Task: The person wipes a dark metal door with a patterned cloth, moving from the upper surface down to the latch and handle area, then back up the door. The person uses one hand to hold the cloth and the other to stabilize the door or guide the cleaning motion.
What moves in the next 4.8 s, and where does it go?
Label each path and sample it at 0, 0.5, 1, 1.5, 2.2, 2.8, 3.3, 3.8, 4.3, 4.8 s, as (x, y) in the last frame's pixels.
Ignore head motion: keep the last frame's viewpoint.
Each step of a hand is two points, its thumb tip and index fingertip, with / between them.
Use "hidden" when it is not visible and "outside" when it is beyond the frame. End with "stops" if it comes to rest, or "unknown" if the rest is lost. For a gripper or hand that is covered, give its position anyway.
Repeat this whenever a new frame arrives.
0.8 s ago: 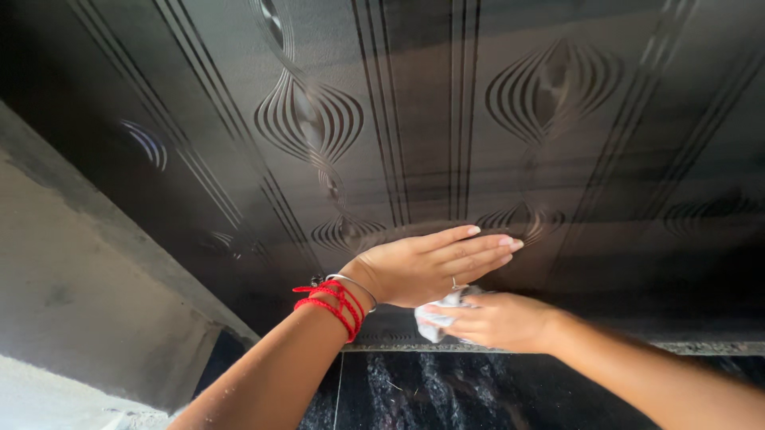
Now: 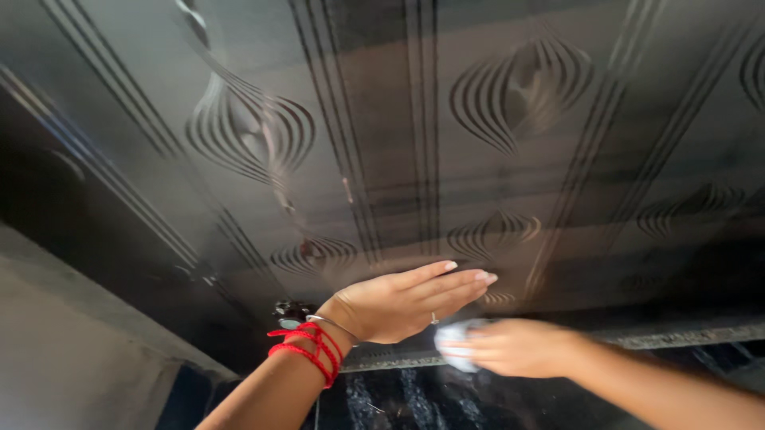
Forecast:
white patterned cloth: (461, 344) (563, 337) (523, 318) (692, 242) (471, 276) (513, 129) (691, 45) (405, 132) (448, 17) (302, 283)
left hand: (434, 306)/(481, 278) (435, 314)/(483, 286) (436, 328)/(483, 294) (412, 293)/(450, 246) (355, 241)/(376, 170) (313, 177)/(286, 84) (210, 72)/outside (159, 81)/outside (154, 113)/outside (81, 175)/outside
right hand: (494, 351)/(474, 343) (603, 328)/(579, 317) (565, 330)/(530, 325) (683, 269)/(634, 251) (476, 287)/(441, 274) (467, 177)/(460, 114) (619, 100)/outside (398, 188)/(361, 114) (411, 101)/(368, 9) (320, 302)/(266, 293)

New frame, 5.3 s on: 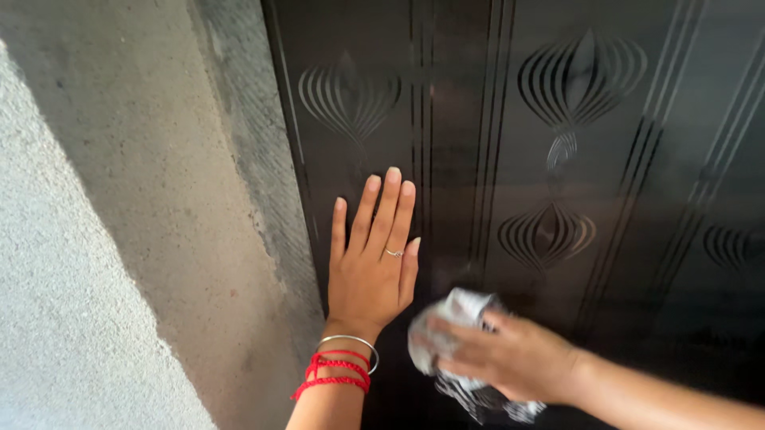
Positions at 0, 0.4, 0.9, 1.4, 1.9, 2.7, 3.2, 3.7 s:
white patterned cloth: (466, 350) (551, 350) (415, 316) (422, 226) (390, 364) outside (608, 328) (688, 347)
left hand: (412, 241)/(406, 186) (409, 244)/(407, 188) (366, 233)/(376, 179) (352, 218)/(362, 169) (361, 231)/(363, 180) (378, 240)/(370, 188) (396, 236)/(375, 184) (463, 224)/(455, 162)
right hand: (491, 373)/(445, 357) (575, 376)/(521, 362) (418, 344)/(375, 317) (400, 286)/(374, 236) (399, 405)/(363, 357) outside (594, 373)/(583, 326) (666, 363)/(639, 313)

